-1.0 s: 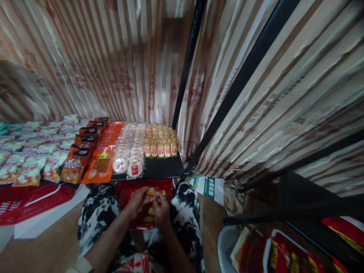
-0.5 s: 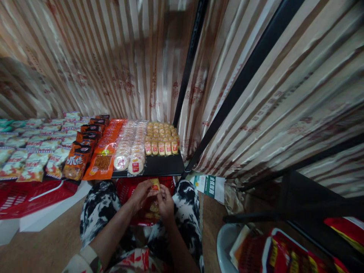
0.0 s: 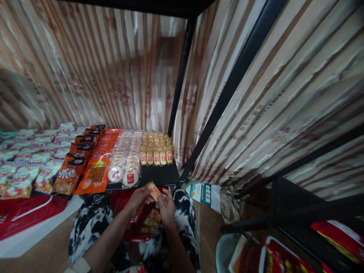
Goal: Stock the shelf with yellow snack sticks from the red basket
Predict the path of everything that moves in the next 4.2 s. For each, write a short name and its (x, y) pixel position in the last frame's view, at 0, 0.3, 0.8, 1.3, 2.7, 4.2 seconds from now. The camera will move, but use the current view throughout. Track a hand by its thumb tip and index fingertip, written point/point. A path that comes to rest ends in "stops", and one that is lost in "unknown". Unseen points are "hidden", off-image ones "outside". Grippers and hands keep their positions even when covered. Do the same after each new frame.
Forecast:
yellow snack packet with red label: (154, 192) (156, 187) (158, 180) (161, 173) (169, 166) (173, 161)
left hand: (154, 190)/(152, 194) (155, 189)/(152, 189) (152, 179)/(154, 185) (159, 178)/(158, 182) (160, 167)/(164, 166) (170, 164)/(172, 159)
right hand: (159, 193)/(162, 190) (162, 187)/(165, 183) (161, 175)/(163, 169) (161, 171)/(167, 163) (168, 169)/(173, 163) (171, 163)/(175, 161)

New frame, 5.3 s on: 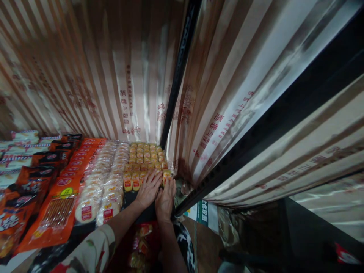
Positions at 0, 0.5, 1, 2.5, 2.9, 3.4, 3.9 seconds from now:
left hand: (160, 188)/(164, 178) (160, 187)/(164, 178) (160, 186)/(164, 178) (139, 194)/(137, 179) (139, 189)/(135, 175) (140, 182)/(134, 170) (142, 192)/(138, 178)

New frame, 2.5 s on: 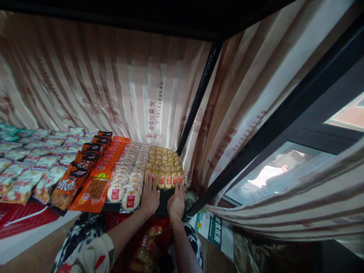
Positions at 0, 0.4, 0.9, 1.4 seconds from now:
left hand: (156, 190)/(156, 177) (157, 186)/(155, 173) (158, 180)/(155, 168) (159, 189)/(158, 175)

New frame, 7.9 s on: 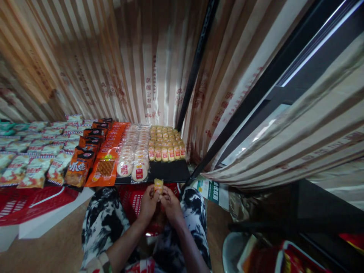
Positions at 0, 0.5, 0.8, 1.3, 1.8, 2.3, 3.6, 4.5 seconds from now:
yellow snack packet with red label: (158, 187) (160, 178) (161, 174) (169, 167) (179, 162) (181, 156) stops
left hand: (159, 190)/(158, 186) (157, 185)/(158, 179) (157, 184)/(158, 175) (166, 175)/(168, 170) (175, 168)/(177, 163) (180, 163)/(180, 160) stops
right hand: (160, 196)/(159, 187) (163, 183)/(161, 177) (164, 179)/(162, 172) (173, 173)/(172, 167) (179, 170)/(183, 161) (182, 167)/(185, 159) stops

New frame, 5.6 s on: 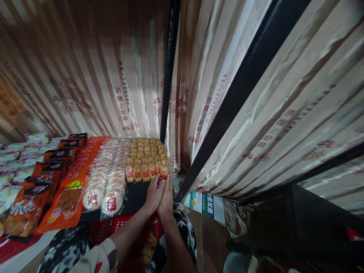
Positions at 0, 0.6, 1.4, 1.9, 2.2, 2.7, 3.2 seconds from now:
left hand: (162, 181)/(162, 175) (163, 182)/(163, 176) (163, 183)/(163, 175) (163, 183)/(166, 175) (169, 186)/(171, 177) (162, 183)/(166, 177) (175, 186)/(176, 177)

